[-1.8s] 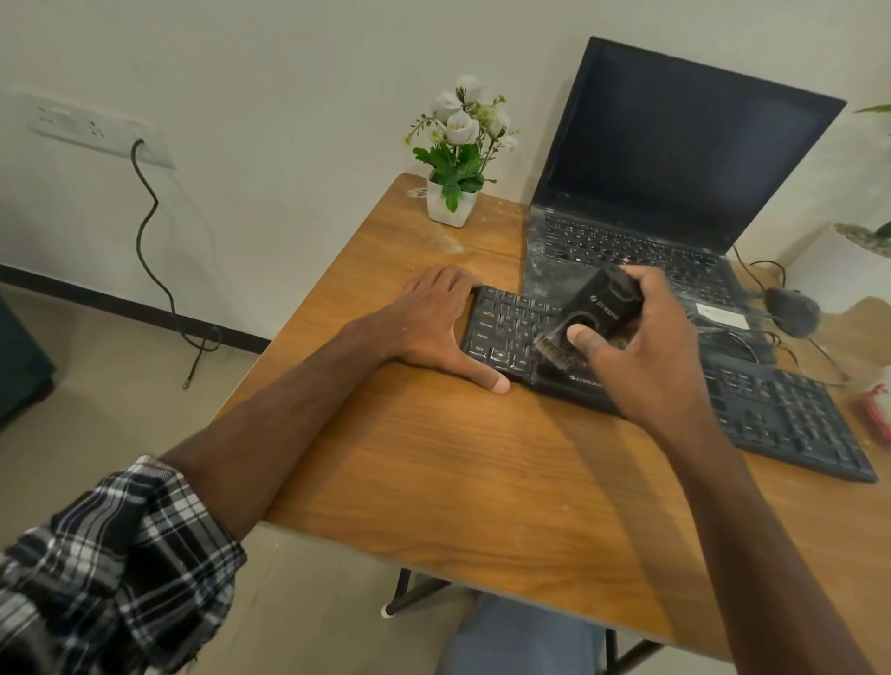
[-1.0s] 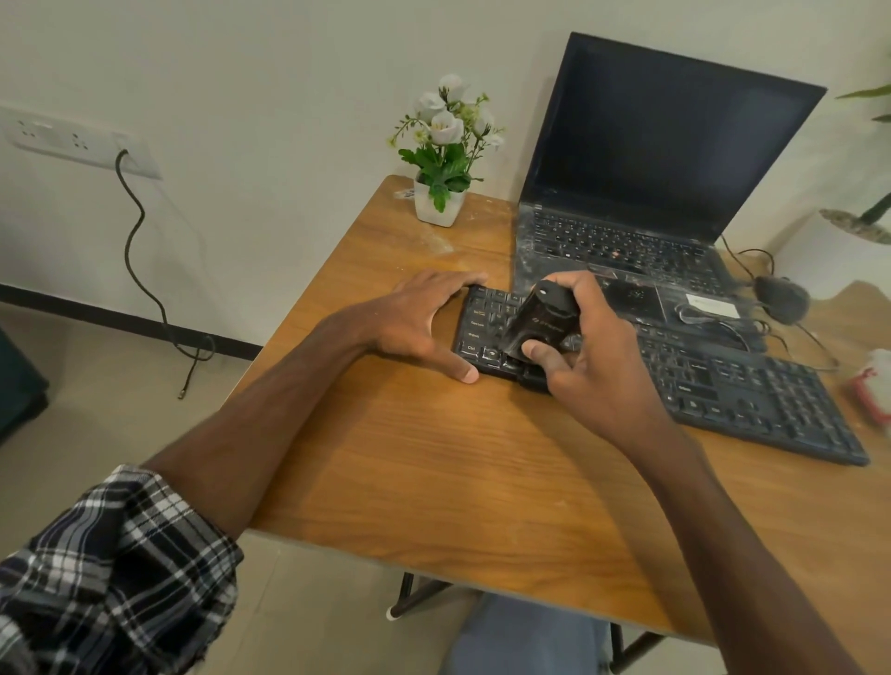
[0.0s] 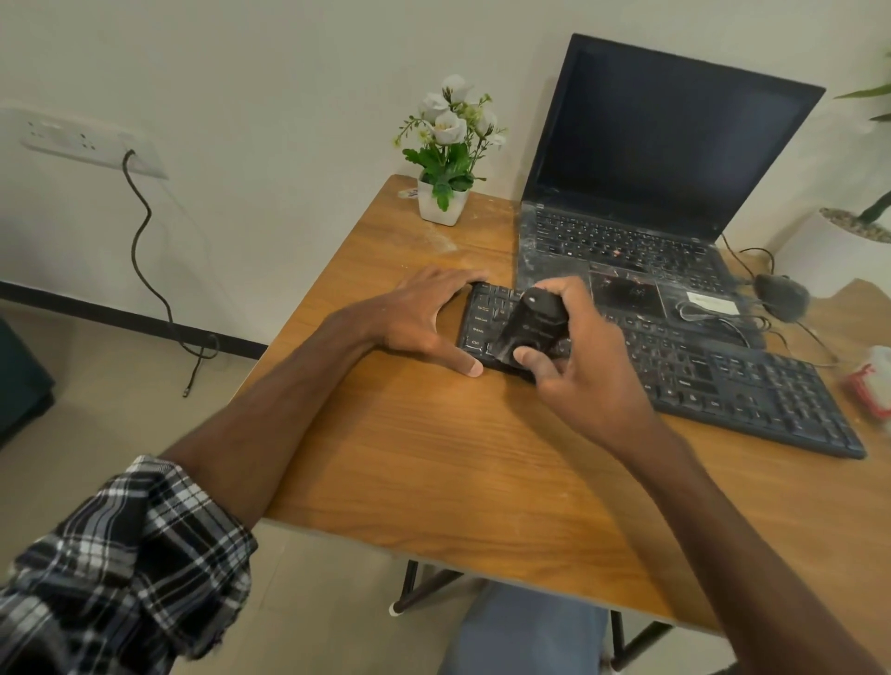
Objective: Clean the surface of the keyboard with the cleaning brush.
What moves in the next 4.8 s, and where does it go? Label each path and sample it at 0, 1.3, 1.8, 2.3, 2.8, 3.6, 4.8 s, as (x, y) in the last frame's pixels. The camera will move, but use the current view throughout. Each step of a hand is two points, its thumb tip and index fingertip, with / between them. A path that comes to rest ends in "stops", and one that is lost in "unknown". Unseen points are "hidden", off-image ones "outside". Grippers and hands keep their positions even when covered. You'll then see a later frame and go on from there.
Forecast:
black cleaning brush: (533, 324) (526, 294) (481, 312) (495, 302) (553, 298) (719, 358) (875, 420)
left hand: (476, 372)/(484, 275) (473, 375)/(481, 274) (478, 374)/(483, 293) (477, 370)/(482, 287) (478, 371)/(486, 278) (480, 370)/(489, 278) (514, 375)/(493, 281)
right hand: (519, 351)/(531, 296) (512, 312)/(527, 255) (473, 335)/(475, 275) (497, 331)/(484, 284) (562, 327)/(540, 279) (715, 386)/(709, 332) (844, 437)/(886, 391)

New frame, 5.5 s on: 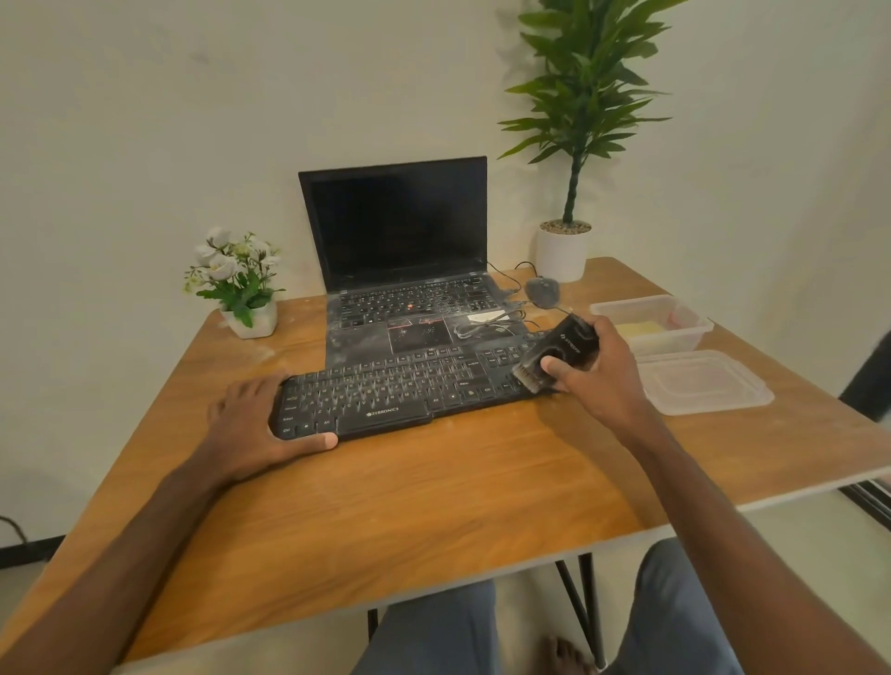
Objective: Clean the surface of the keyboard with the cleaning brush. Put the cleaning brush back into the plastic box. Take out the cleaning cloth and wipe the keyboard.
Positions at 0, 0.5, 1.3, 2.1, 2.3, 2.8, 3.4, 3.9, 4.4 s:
black cleaning brush: (560, 351) (580, 375) (569, 396) (678, 398) (755, 411) (774, 414) (749, 414) stops
left hand: (330, 438)/(290, 373) (347, 433)/(309, 371) (550, 368)/(546, 358) (592, 389)/(598, 385) (605, 414)/(607, 400) (606, 422)/(607, 404) (608, 427)/(605, 411) (609, 417)/(603, 398) (608, 410)/(607, 399)
right hand: (547, 359)/(571, 322) (572, 371)/(583, 360) (573, 371)/(546, 380) (680, 378)/(675, 367) (738, 399)/(798, 389) (717, 417)/(810, 400) (697, 419)/(830, 423) (645, 376)/(739, 335) (617, 316)/(642, 308)

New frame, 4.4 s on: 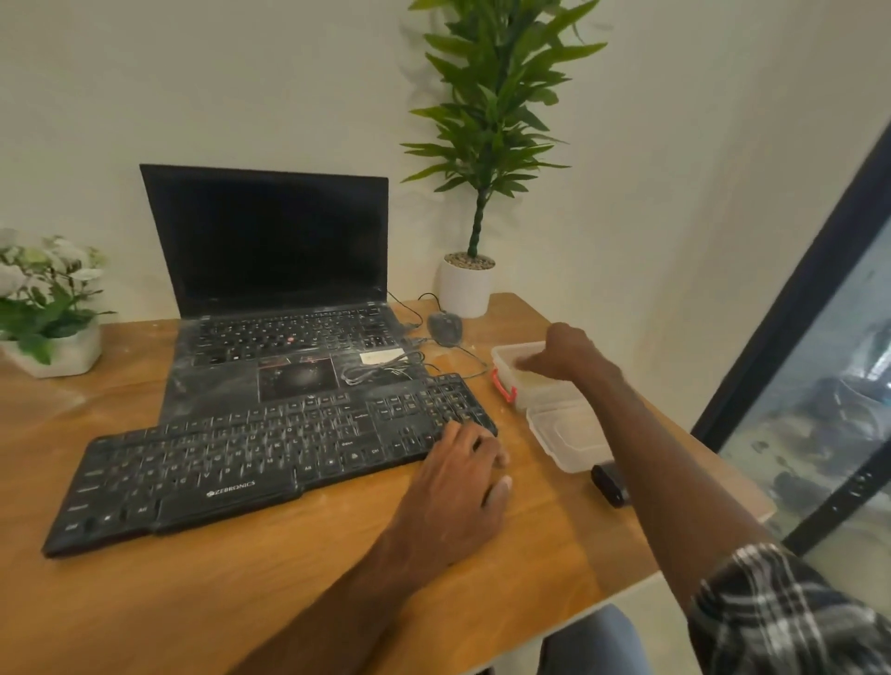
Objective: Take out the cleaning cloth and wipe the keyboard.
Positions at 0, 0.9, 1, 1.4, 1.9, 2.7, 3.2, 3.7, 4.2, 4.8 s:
yellow cleaning cloth: (541, 366) (538, 348) (543, 333) (490, 407) (384, 406) (198, 350) (105, 425) (72, 469) (181, 444) (166, 442)
left hand: (508, 474)/(507, 459) (507, 474)/(508, 466) (501, 465)/(505, 456) (474, 396)/(477, 378) (368, 357)/(402, 367) (178, 448)/(149, 373) (95, 590)/(56, 394) (96, 580)/(88, 405) (94, 572)/(123, 436) (97, 571)/(124, 435)
right hand: (518, 362)/(541, 355) (530, 338)/(554, 335) (537, 323)/(561, 332) (477, 390)/(486, 394) (380, 388)/(380, 371) (201, 365)/(186, 337) (141, 426)/(92, 406) (128, 450)/(39, 459) (219, 432)/(171, 451) (203, 435)/(151, 442)

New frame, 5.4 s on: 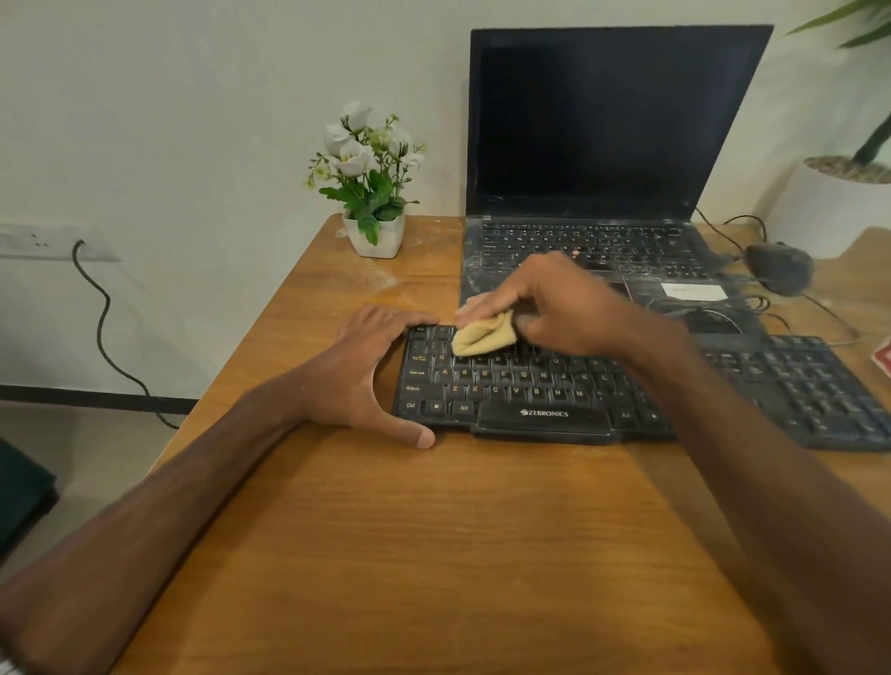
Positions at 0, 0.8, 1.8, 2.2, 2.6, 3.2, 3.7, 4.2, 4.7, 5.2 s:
yellow cleaning cloth: (484, 334) (574, 324) (671, 342) (650, 334) (718, 345) (691, 322) (764, 324) (810, 313) (751, 332) (843, 330)
left hand: (429, 437)/(441, 319) (458, 441)/(447, 306) (563, 443)/(541, 310) (562, 443)/(542, 312) (561, 444)/(542, 311) (563, 441)/(545, 310) (564, 442)/(545, 309) (654, 442)/(609, 319) (709, 452)/(658, 339) (711, 455)/(653, 340)
right hand: (508, 326)/(465, 316) (607, 318)/(552, 303) (701, 339)/(661, 341) (678, 334)/(629, 327) (750, 334)/(703, 346) (684, 317)/(692, 318) (750, 313)/(781, 310) (800, 298)/(831, 301) (734, 329)/(759, 314) (827, 323)/(854, 310)

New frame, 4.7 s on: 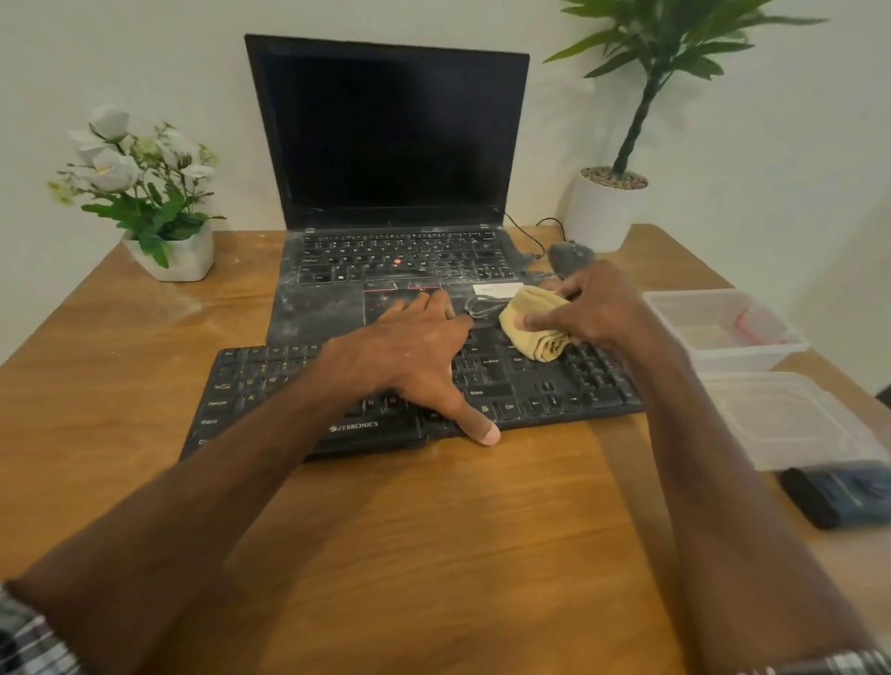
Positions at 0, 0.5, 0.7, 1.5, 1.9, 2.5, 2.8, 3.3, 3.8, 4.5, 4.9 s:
yellow cleaning cloth: (537, 323) (604, 313) (581, 310) (601, 317) (590, 325) (599, 336) (610, 309) (611, 330) (593, 334) (539, 334) (506, 338)
right hand: (521, 322)/(544, 306) (591, 309)/(610, 296) (570, 302)/(585, 295) (625, 316)/(603, 304) (611, 333)/(593, 317) (615, 335)/(597, 326) (615, 320)/(607, 298) (629, 336)/(616, 326) (594, 340)/(597, 346) (532, 343)/(534, 343) (505, 349)/(504, 353)

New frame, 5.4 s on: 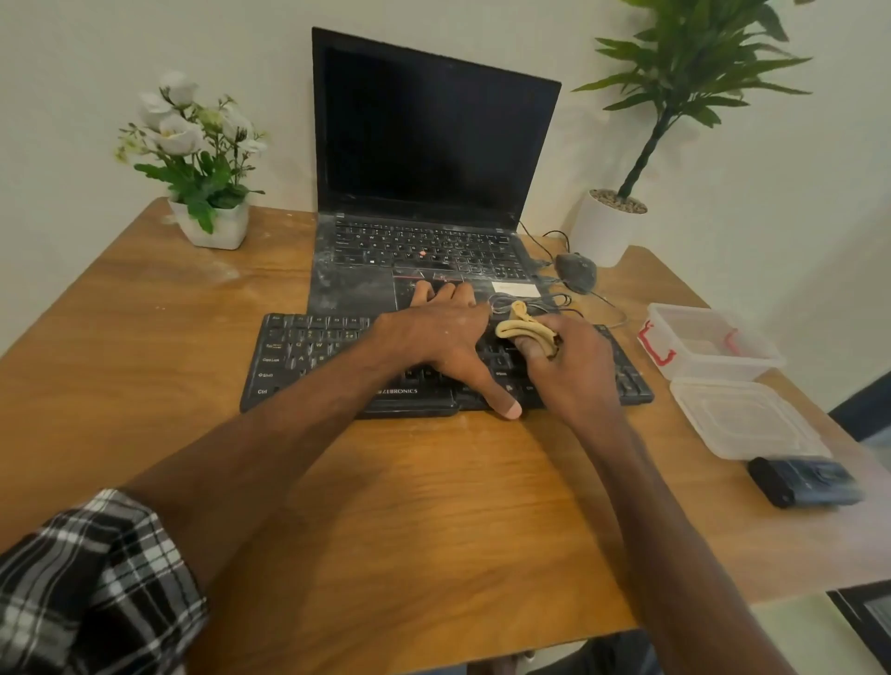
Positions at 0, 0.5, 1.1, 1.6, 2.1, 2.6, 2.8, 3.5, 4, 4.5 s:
yellow cleaning cloth: (526, 328) (522, 332) (474, 334) (497, 331) (484, 315) (395, 333) (435, 317) (418, 316) (404, 327) (289, 328)
left hand: (516, 413)/(481, 319) (368, 423)/(358, 306) (362, 418)/(350, 307) (361, 418)/(350, 307) (361, 417)/(350, 306) (364, 415)/(351, 305) (361, 414)/(350, 305) (349, 420)/(349, 302) (274, 427)/(305, 309) (280, 425)/(293, 316)
right hand: (524, 335)/(524, 332) (525, 337)/(523, 327) (474, 340)/(471, 323) (506, 341)/(504, 330) (483, 318)/(480, 304) (400, 338)/(392, 332) (432, 317)/(428, 305) (410, 320)/(408, 308) (401, 336)/(394, 321) (283, 339)/(285, 319)

